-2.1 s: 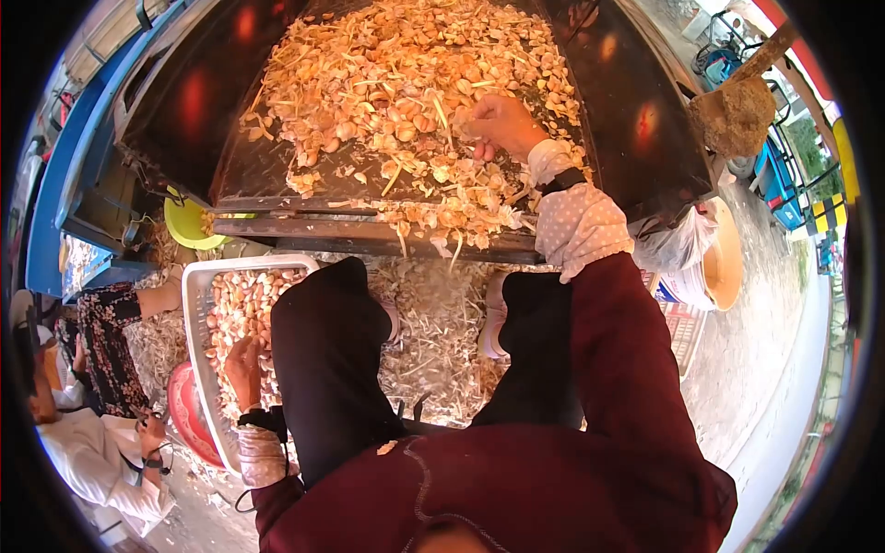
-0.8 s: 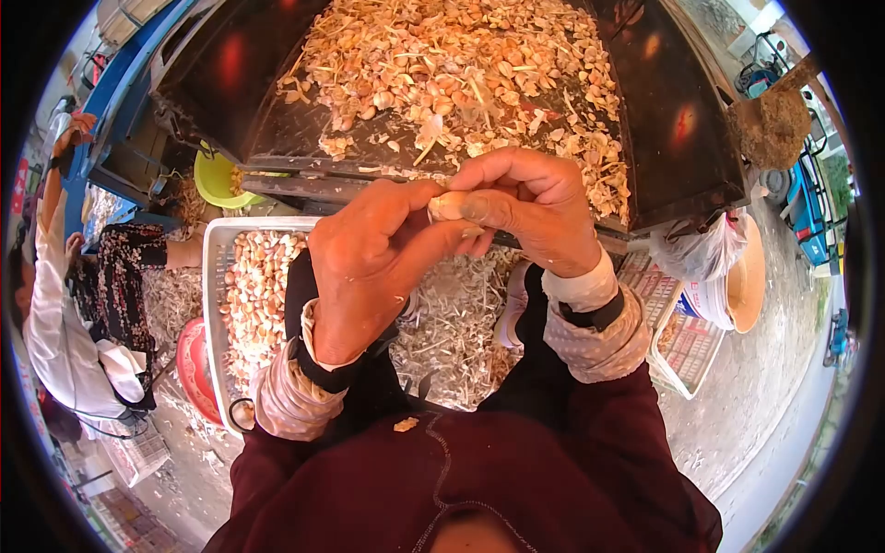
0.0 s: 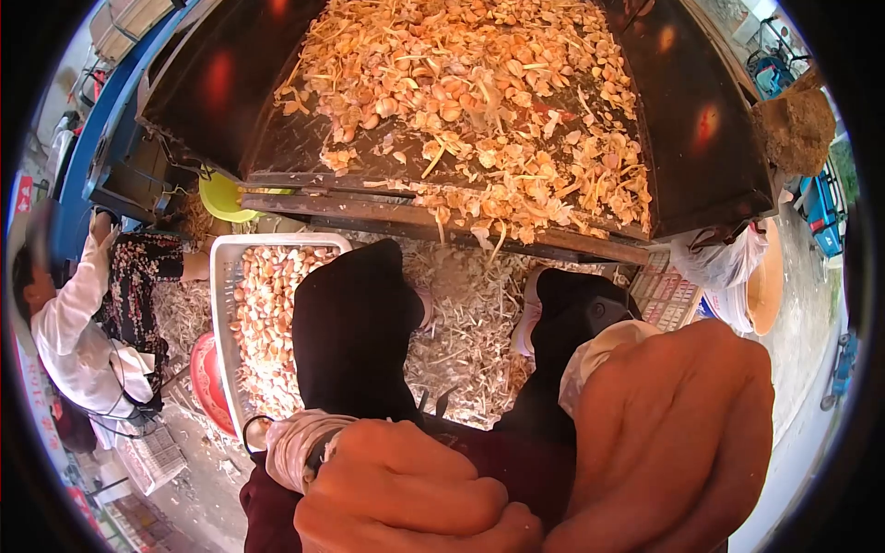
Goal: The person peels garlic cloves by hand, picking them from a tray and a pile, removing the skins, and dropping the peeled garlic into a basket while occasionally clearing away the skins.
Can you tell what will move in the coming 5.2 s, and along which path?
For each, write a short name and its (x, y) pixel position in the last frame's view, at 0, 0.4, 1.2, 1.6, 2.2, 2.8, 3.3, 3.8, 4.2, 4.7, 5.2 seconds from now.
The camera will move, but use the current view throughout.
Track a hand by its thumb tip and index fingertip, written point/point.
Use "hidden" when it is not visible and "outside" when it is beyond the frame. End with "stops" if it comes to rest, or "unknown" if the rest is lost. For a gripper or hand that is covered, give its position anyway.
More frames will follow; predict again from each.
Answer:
pale garlic clove: (398, 349) (366, 406) hidden hidden hidden hidden hidden hidden hidden hidden hidden
pale garlic clove: hidden hidden hidden hidden hidden hidden hidden hidden hidden (499, 142) (478, 124)
left hand: outside (404, 401)/(354, 366) (264, 327)/(289, 321) (257, 362)/(260, 353) (281, 349)/(280, 340) (303, 296)/(302, 287) (290, 249)/(290, 227) (539, 279)/(536, 264) (520, 227)/(520, 215) (497, 162)/(497, 110) (476, 132)/(486, 126)
right hand: outside (375, 433)/(367, 378) (244, 326)/(248, 304) (352, 288)/(346, 269) (484, 313)/(471, 296) (520, 240)/(516, 222) (498, 108)/(498, 93) (577, 143)/(583, 137) (502, 122)/(508, 112) (501, 115)/(498, 127) (522, 107)/(496, 118)

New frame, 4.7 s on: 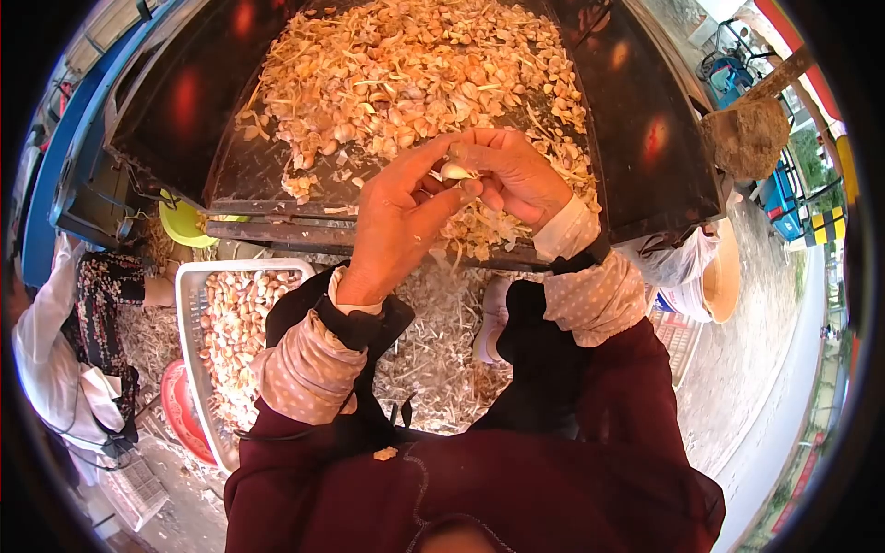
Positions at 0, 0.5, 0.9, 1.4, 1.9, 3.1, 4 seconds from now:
pale garlic clove: (455, 171) (436, 156) (432, 164) (432, 164) (431, 162) (466, 182) hidden
left hand: (454, 190)/(454, 141) (434, 163)/(443, 156) (429, 165)/(440, 167) (421, 161)/(440, 167) (412, 152)/(441, 155) (445, 181)/(455, 175) (556, 514)/(620, 515)
right hand: (457, 146)/(454, 156) (477, 140)/(453, 148) (447, 166)/(441, 161) (470, 156)/(456, 148) (712, 510)/(701, 504) (466, 185)/(457, 175) (627, 525)/(607, 523)

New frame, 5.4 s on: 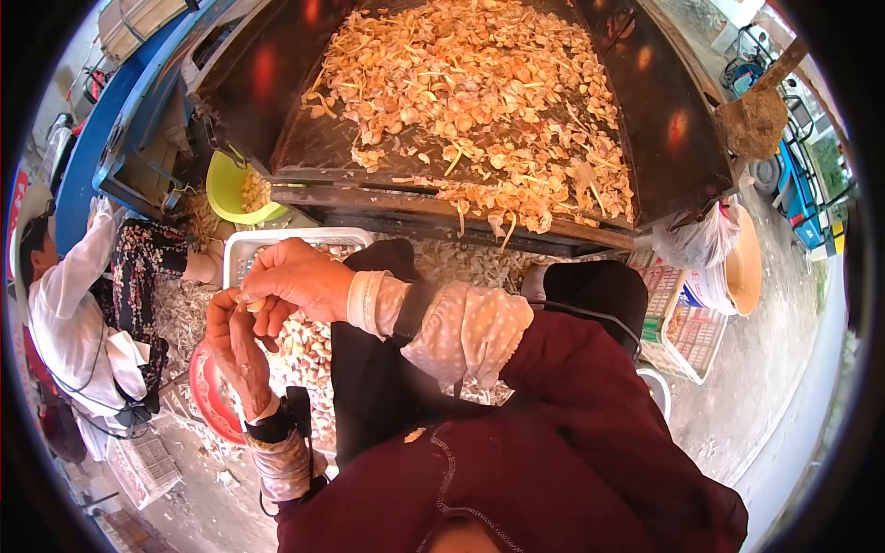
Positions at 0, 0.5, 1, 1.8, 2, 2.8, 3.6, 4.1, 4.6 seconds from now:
garlic clove: hidden hidden hidden (496, 137) (494, 135) (413, 129) (276, 242) hidden hidden
left hand: (238, 297)/(246, 295) (271, 286)/(270, 275) (396, 169)/(402, 154) (507, 144)/(507, 131) (486, 131)/(491, 119) (417, 133)/(416, 119) (264, 249)/(269, 247) (260, 266)/(267, 255) (260, 281)/(264, 274)
right hand: (243, 292)/(248, 295) (446, 114)/(437, 116) (482, 121)/(491, 124) (508, 131)/(502, 142) (507, 123)/(495, 136) (438, 129)/(434, 114) (279, 250)/(284, 237) (277, 276)/(278, 269) (292, 270)/(290, 245)

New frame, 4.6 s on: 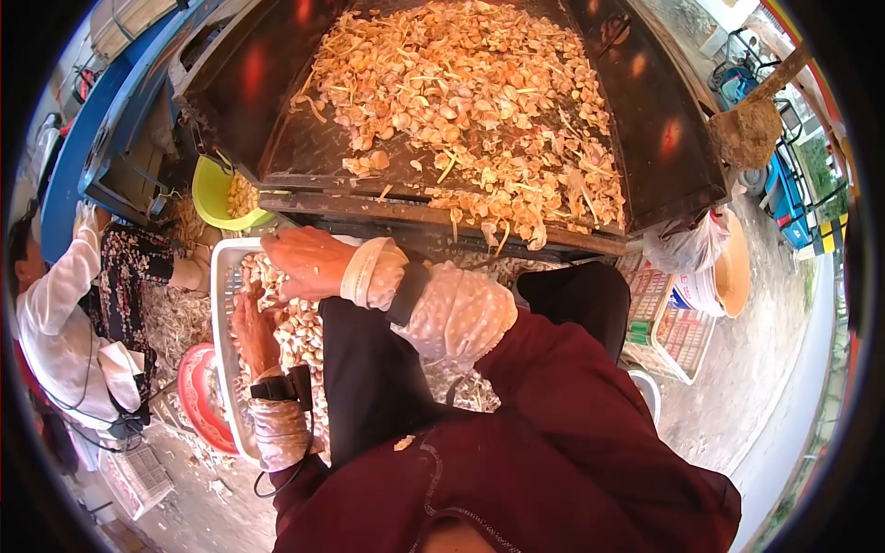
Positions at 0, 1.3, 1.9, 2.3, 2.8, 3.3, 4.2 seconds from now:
whitish garlic clove: hidden (469, 174) (668, 424) (660, 406) (264, 301) hidden hidden
left hand: (249, 292)/(253, 284) (469, 206)/(460, 161) (601, 456)/(607, 446) (600, 460)/(645, 461) (260, 305)/(263, 288) (280, 299)/(281, 289) (357, 224)/(371, 211)
right hand: (284, 283)/(281, 256) (480, 146)/(466, 159) (707, 433)/(703, 416) (713, 421)/(687, 419) (275, 296)/(281, 289) (464, 124)/(454, 119) (464, 143)/(466, 143)

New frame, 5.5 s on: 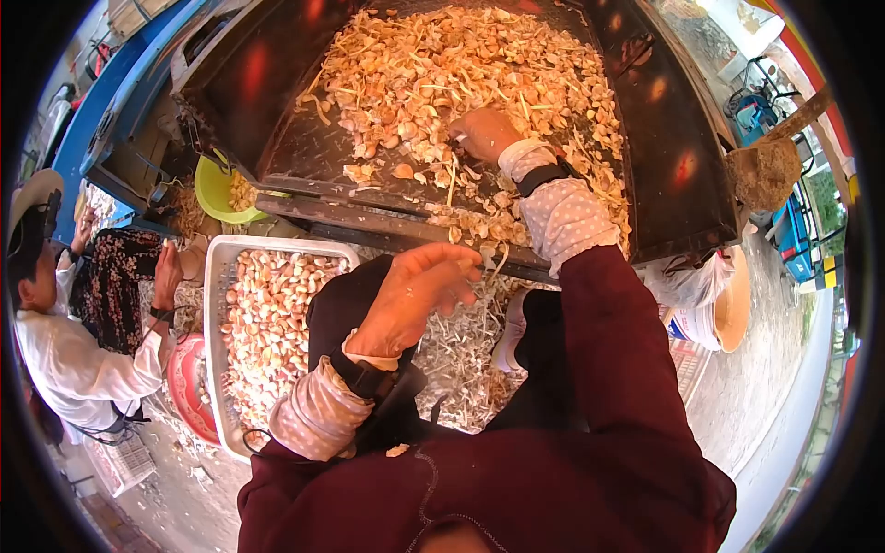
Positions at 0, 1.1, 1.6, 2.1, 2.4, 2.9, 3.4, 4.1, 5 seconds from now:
garlic clove with papery skin: hidden hidden hidden hidden hidden (428, 220) (433, 227) (436, 238) hidden
left hand: (464, 263)/(476, 261) (452, 259)/(467, 254) (454, 256)/(464, 254) (443, 251)/(457, 248) (437, 245)/(449, 240) (424, 220)/(439, 200) (427, 225)/(450, 218) (422, 237)/(434, 230) (468, 294)/(478, 259)
right hand: (469, 135)/(460, 130) outside (291, 479)/(275, 458) (446, 124)/(446, 118) (437, 164)/(440, 152) (443, 215)/(430, 207) (449, 218)/(436, 215) (445, 232)/(434, 224) (279, 308)/(261, 260)

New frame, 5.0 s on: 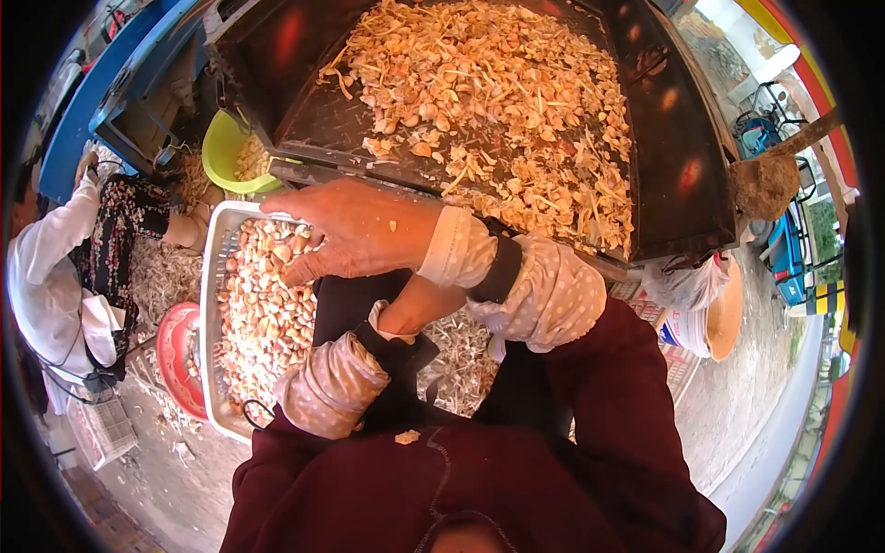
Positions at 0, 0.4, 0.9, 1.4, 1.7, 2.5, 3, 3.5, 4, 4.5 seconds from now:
small garlic piece with skin: hidden (500, 268) (464, 221) (454, 194) (459, 207) (433, 196) hidden hidden hidden hidden
small garlic clove: hidden hidden hidden hidden hidden hidden hidden (475, 126) (459, 193) (455, 200)
left hand: (481, 269)/(494, 236) (494, 272)/(501, 263) (461, 222)/(469, 208) (450, 194)/(456, 183) (454, 202)/(462, 212) (431, 193)/(436, 204) (441, 203)/(455, 199) (444, 197)/(453, 191) (456, 194)/(469, 188) (451, 197)/(464, 198)
right hand: (299, 262)/(285, 212) (415, 116)/(406, 109) (450, 128)/(440, 108) (467, 193)/(449, 135) (474, 219)/(465, 155) (474, 209)/(474, 204) (464, 118)/(457, 109) (474, 132)/(468, 131) (476, 186)/(464, 187) (467, 210)/(466, 209)

